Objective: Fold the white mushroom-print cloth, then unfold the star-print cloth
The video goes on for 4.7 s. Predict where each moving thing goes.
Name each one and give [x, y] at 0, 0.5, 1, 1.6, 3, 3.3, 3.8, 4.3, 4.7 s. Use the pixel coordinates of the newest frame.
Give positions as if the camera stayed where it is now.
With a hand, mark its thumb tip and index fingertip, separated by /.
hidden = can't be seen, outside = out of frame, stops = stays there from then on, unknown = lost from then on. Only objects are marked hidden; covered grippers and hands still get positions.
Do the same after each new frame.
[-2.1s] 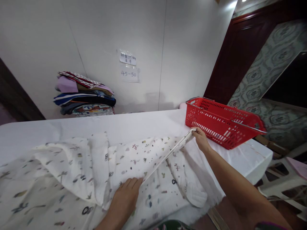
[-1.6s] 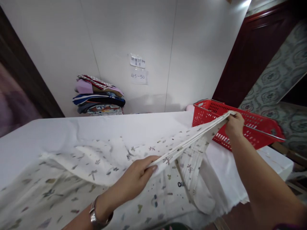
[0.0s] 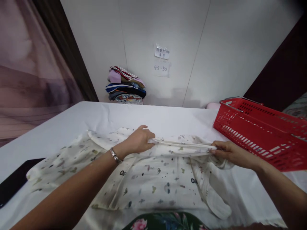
white patterned muslin cloth: [141, 174] [153, 173] [151, 176] [151, 173] [156, 165] [158, 165] [151, 184] [148, 182] [145, 182]
left hand: [154, 145]/[152, 145] [135, 148]/[131, 145] [147, 154]/[152, 144] [154, 154]/[154, 156] [141, 135]/[141, 138] [139, 123]/[140, 124] [162, 156]/[163, 153] [135, 171]/[138, 170] [104, 164]/[107, 164]
right hand: [212, 152]/[216, 156] [222, 136]/[225, 139] [212, 141]/[216, 144] [210, 139]/[213, 142] [212, 132]/[217, 136] [210, 124]/[214, 128] [168, 159]/[162, 147] [167, 170]/[168, 175] [166, 171]/[170, 177]

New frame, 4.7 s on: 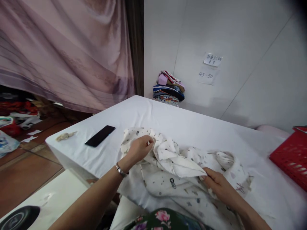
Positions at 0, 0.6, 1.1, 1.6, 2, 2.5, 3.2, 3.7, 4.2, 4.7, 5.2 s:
white patterned muslin cloth: [180, 174] [182, 175] [185, 176] [184, 176] [184, 177] [185, 178] [184, 176] [184, 175] [183, 177] [184, 168] [180, 145]
left hand: [152, 144]/[153, 145] [165, 165]/[164, 160] [156, 170]/[167, 164] [167, 162]/[171, 154] [162, 157]/[166, 154] [160, 165]/[168, 162] [152, 175]/[161, 174] [152, 181]/[162, 176] [157, 158]/[162, 156] [171, 127]/[172, 127] unknown
right hand: [202, 175]/[204, 183] [200, 176]/[202, 183] [199, 176]/[202, 183] [199, 177]/[201, 183] [199, 176]/[200, 183] [199, 177]/[201, 183] [199, 180]/[193, 177] [199, 179]/[193, 177] [201, 174]/[197, 175] [212, 153]/[212, 157] [245, 98]/[243, 101]

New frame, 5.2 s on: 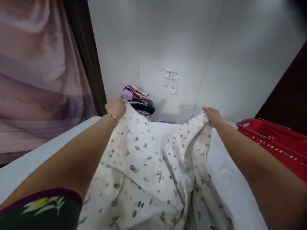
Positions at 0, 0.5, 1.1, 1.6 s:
white patterned muslin cloth: [156, 172] [154, 182] [148, 214] [148, 220]

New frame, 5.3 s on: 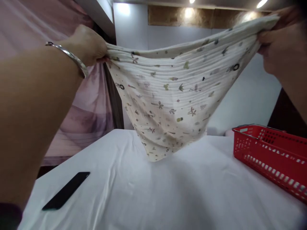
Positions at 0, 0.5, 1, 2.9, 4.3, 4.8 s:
white patterned muslin cloth: [173, 93] [171, 100] [170, 106] [170, 168] hidden [169, 162]

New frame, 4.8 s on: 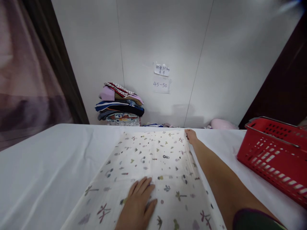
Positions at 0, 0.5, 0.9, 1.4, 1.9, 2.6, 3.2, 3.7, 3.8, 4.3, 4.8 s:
white patterned muslin cloth: [153, 172] [151, 174] [151, 175] [148, 177] [150, 177] [148, 196] stops
left hand: [153, 200]/[156, 186] [153, 199]/[156, 186] [154, 199]/[156, 186] [154, 199]/[156, 186] [154, 198]/[156, 186] [155, 200]/[156, 187] [156, 203]/[156, 188] outside/[127, 214] outside/[120, 215] outside/[118, 219] outside/[118, 222]

